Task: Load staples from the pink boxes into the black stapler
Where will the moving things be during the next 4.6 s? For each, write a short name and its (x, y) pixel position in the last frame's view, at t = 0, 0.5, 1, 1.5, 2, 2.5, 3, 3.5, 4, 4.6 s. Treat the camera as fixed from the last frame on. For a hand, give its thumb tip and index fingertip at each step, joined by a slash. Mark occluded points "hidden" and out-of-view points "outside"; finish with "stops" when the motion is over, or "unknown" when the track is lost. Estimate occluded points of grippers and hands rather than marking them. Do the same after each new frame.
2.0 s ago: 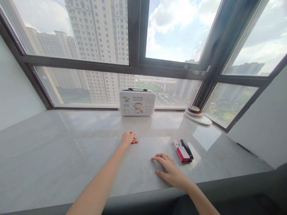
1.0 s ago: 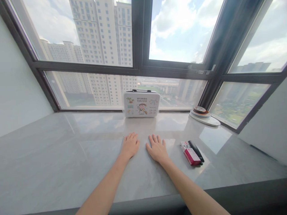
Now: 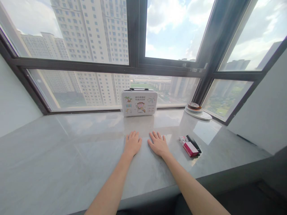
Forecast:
left hand: (141, 139)/(139, 134) (140, 138)/(140, 133) (138, 135)/(139, 131) (139, 135)/(141, 133) (137, 136)/(140, 133) (140, 143)/(138, 136) (144, 157)/(141, 147) (145, 155)/(141, 145) unknown

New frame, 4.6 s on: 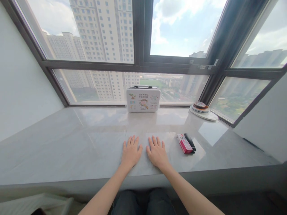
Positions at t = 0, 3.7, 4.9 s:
black stapler: (190, 143) (163, 144) (166, 151)
pink staple box: (186, 146) (157, 150) (147, 154)
small white patterned box: (181, 137) (156, 141) (148, 139)
right hand: (148, 147)/(149, 138) (160, 144)/(162, 147) (165, 148)/(166, 148)

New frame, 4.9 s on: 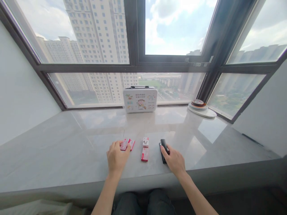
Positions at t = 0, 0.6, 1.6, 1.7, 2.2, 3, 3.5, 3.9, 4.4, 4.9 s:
black stapler: (164, 150) (163, 150) (146, 151) (150, 151) (157, 149) (157, 149) (157, 149) (157, 149) (157, 149) (148, 149)
pink staple box: (145, 155) (146, 157) (150, 160) (150, 160) (150, 160) (147, 161) (145, 161) (151, 160) stops
pink staple box: (124, 145) (118, 157) stops
left hand: (127, 146)/(125, 144) (151, 154)/(147, 144) (144, 168)/(144, 154) (144, 168)/(144, 154) (145, 166)/(144, 159) (143, 166)/(144, 159) (143, 166)/(143, 160) (139, 160)/(138, 162) (146, 160)/(147, 154) (147, 158)/(146, 154)
right hand: (163, 147)/(164, 147) (162, 148)/(166, 143) (148, 140)/(147, 139) (160, 138)/(156, 137) (156, 154)/(157, 160) (145, 151)/(145, 151) (146, 162)/(145, 163) (159, 154)/(162, 160) (165, 151)/(168, 154) (148, 149)/(150, 145)

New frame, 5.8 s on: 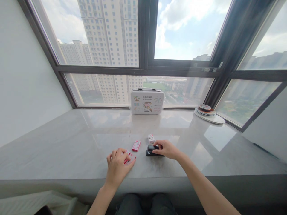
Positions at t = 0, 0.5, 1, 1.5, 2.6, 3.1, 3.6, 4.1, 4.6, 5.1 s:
black stapler: (154, 150) (154, 150) (158, 151) (159, 144) (129, 150) (127, 149) (125, 148) stops
pink staple box: (130, 158) (134, 159) (142, 153) hidden hidden hidden hidden (116, 152) stops
pink staple box: (125, 158) (130, 158) hidden hidden hidden hidden hidden hidden (110, 152) (110, 152)
pink staple box: (136, 146) (136, 146) (139, 142) (145, 137) (120, 142) (115, 141) stops
small white patterned box: (151, 139) (151, 139) (151, 139) (151, 137) (125, 143) (119, 141) stops
left hand: (132, 159)/(129, 161) (137, 160)/(135, 144) (145, 152)/(140, 139) (153, 145)/(149, 137) (124, 151)/(126, 143) (118, 148)/(121, 141) (117, 147)/(120, 141) (113, 148)/(116, 142) (147, 152)/(146, 142) (147, 152)/(146, 142)
right hand: (154, 152)/(154, 149) (154, 152)/(154, 148) (159, 151)/(159, 150) (156, 140)/(157, 143) (129, 146)/(127, 145) unknown

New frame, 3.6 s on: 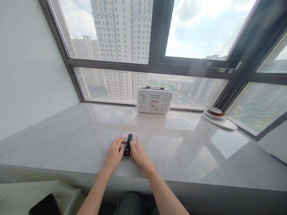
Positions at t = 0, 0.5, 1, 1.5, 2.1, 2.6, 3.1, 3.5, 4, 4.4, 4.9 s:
left hand: (123, 145)/(126, 138) (120, 146)/(122, 139) (154, 153)/(153, 143) (154, 152)/(153, 142) (152, 150)/(150, 141) (152, 150)/(150, 141) (153, 149)/(150, 140) (158, 147)/(152, 138) (157, 145)/(153, 137) stops

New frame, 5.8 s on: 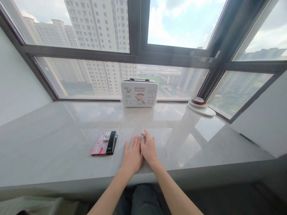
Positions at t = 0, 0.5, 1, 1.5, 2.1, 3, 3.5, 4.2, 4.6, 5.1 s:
black stapler: (112, 143) (119, 136) (141, 140) (150, 139) (150, 139) (150, 139) (150, 139) (150, 141) (149, 142) (152, 141)
pink staple box: (103, 149) (103, 149) (103, 149) (103, 149) (141, 155) (144, 152) (147, 152) (151, 154) stops
left hand: (141, 150)/(143, 140) (127, 175)/(133, 170) (144, 157)/(144, 145) (135, 151)/(131, 139) (137, 160)/(140, 154) (141, 156)/(142, 147) (141, 151)/(140, 147) (140, 147)/(138, 143) stops
right hand: (142, 140)/(143, 131) (119, 140)/(120, 131) (140, 140)/(138, 135) (171, 135)/(168, 136) (151, 150)/(151, 156) (149, 150)/(147, 152) (156, 154)/(155, 147) (145, 143)/(143, 142) (145, 144)/(145, 142) (162, 138)/(160, 139)

